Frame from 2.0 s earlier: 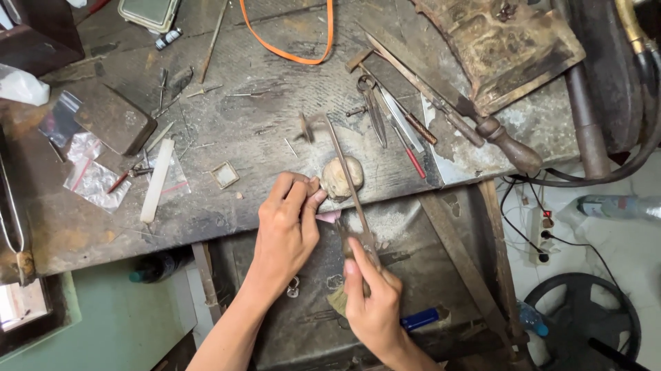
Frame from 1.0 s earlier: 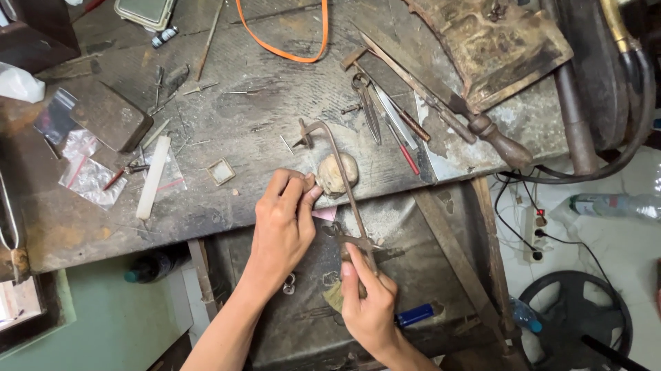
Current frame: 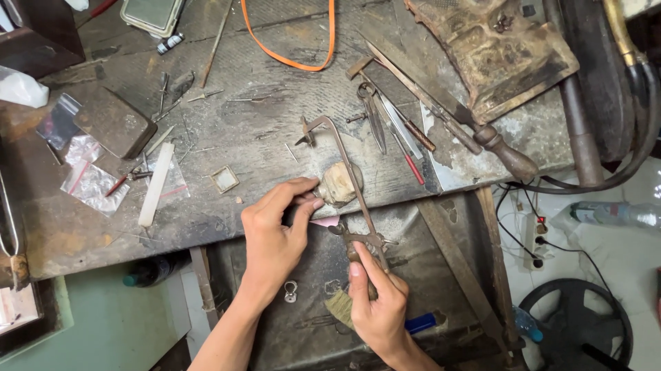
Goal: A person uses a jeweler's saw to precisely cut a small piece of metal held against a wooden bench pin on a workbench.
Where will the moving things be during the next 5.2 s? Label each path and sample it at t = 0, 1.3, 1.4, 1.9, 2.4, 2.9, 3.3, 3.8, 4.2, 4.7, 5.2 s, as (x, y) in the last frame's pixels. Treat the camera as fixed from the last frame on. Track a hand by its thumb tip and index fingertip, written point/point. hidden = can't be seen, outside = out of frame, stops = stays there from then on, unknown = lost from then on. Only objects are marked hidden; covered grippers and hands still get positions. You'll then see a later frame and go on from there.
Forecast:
jeweler's saw: (360, 198) (352, 192) (354, 200) (362, 223) (376, 208) (354, 201) (354, 206) (351, 192) (350, 192) (359, 215) (359, 207)
left hand: (317, 196)/(318, 186) (316, 195)/(319, 195) (314, 195)/(317, 197) (315, 195)/(316, 197) (313, 194)/(319, 190) (314, 196)/(317, 195) (311, 196)/(317, 199) stops
right hand: (353, 268)/(356, 245) (347, 265)/(352, 242) (347, 274)/(350, 251) (355, 293)/(360, 272) (362, 281)/(367, 259) (350, 273)/(354, 251) (350, 278)/(355, 256) (350, 268)/(352, 242) (351, 267)/(352, 240) (361, 295)/(362, 267) (355, 284)/(360, 257)

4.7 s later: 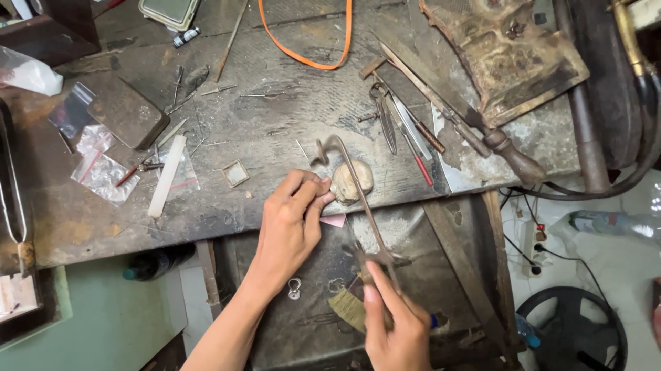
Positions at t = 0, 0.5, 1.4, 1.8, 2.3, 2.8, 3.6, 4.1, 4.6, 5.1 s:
jeweler's saw: (369, 213) (369, 206) (364, 205) (360, 196) (363, 213) (367, 219) (365, 212) (369, 220) (367, 220) (361, 196)
right hand: (368, 293)/(370, 265) (363, 282)/(368, 255) (359, 278)/(365, 254) (357, 268)/(361, 242) (358, 285)/(363, 261) (361, 292)/(365, 268) (358, 284)/(363, 260) (360, 289)/(367, 266) (358, 291)/(364, 267) (354, 266)/(358, 243)

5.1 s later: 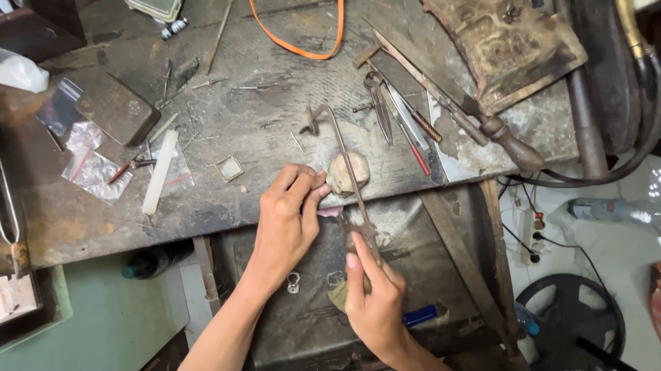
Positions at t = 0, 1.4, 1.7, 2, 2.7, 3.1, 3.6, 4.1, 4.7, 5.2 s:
jeweler's saw: (356, 188) (362, 205) (356, 198) (352, 184) (354, 179) (351, 179) (362, 205) (366, 211) (362, 212) (355, 188)
right hand: (351, 259)/(355, 235) (356, 276)/(361, 252) (355, 269)/(358, 244) (350, 258)/(354, 233) (349, 253)/(353, 226) (346, 255)/(352, 228) (356, 277)/(361, 252) (355, 281)/(360, 257) (358, 284)/(364, 260) (353, 262)/(356, 238)

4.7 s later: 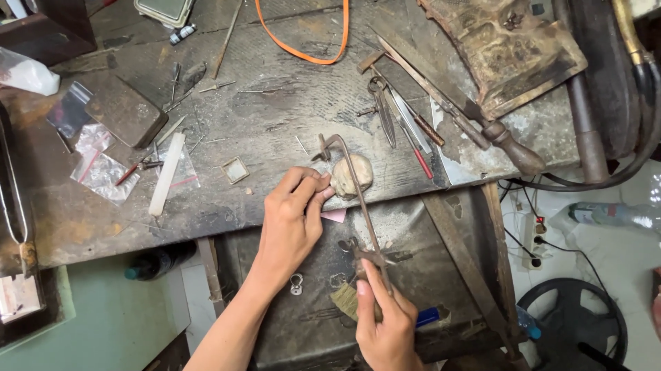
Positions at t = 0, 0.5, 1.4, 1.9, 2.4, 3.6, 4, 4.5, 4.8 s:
jeweler's saw: (366, 214) (358, 191) (356, 183) (363, 205) (367, 207) (361, 193) (358, 189) (357, 187) (358, 182)
right hand: (361, 286)/(367, 262) (356, 264)/(359, 240) (354, 256)/(356, 230) (359, 278)/(364, 254) (361, 280)/(366, 254) (358, 268)/(362, 242) (356, 263)/(360, 237) (355, 261)/(359, 234) (355, 256)/(359, 231)

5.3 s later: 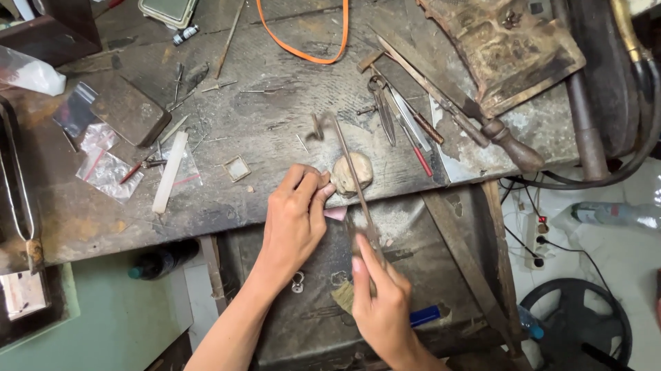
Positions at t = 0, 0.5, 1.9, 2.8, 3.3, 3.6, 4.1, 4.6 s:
jeweler's saw: (359, 191) (365, 201) (362, 197) (360, 191) (357, 182) (357, 182) (359, 201) (365, 204)
right hand: (355, 263)/(360, 237) (361, 272)/(366, 249) (357, 266)/(361, 242) (357, 262)/(360, 238) (352, 255)/(358, 229) (354, 254)/(358, 230) (355, 271)/(360, 246) (358, 274)/(363, 250)

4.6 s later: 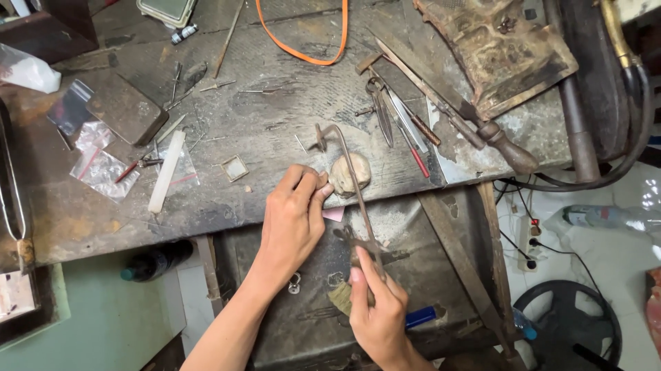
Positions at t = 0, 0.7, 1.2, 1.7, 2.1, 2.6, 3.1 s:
jeweler's saw: (362, 204) (361, 207) (371, 200) (369, 191) (360, 189) (367, 205) (363, 195)
left hand: (323, 183)/(317, 195) (323, 183)/(317, 195) (323, 186)/(323, 190) (323, 186)/(323, 184) stops
right hand: (354, 274)/(359, 250) (355, 277)/(362, 253) (366, 276)/(371, 254) (365, 265)/(371, 241) (360, 259)/(363, 236) (363, 276)/(366, 252) (358, 266)/(361, 242)

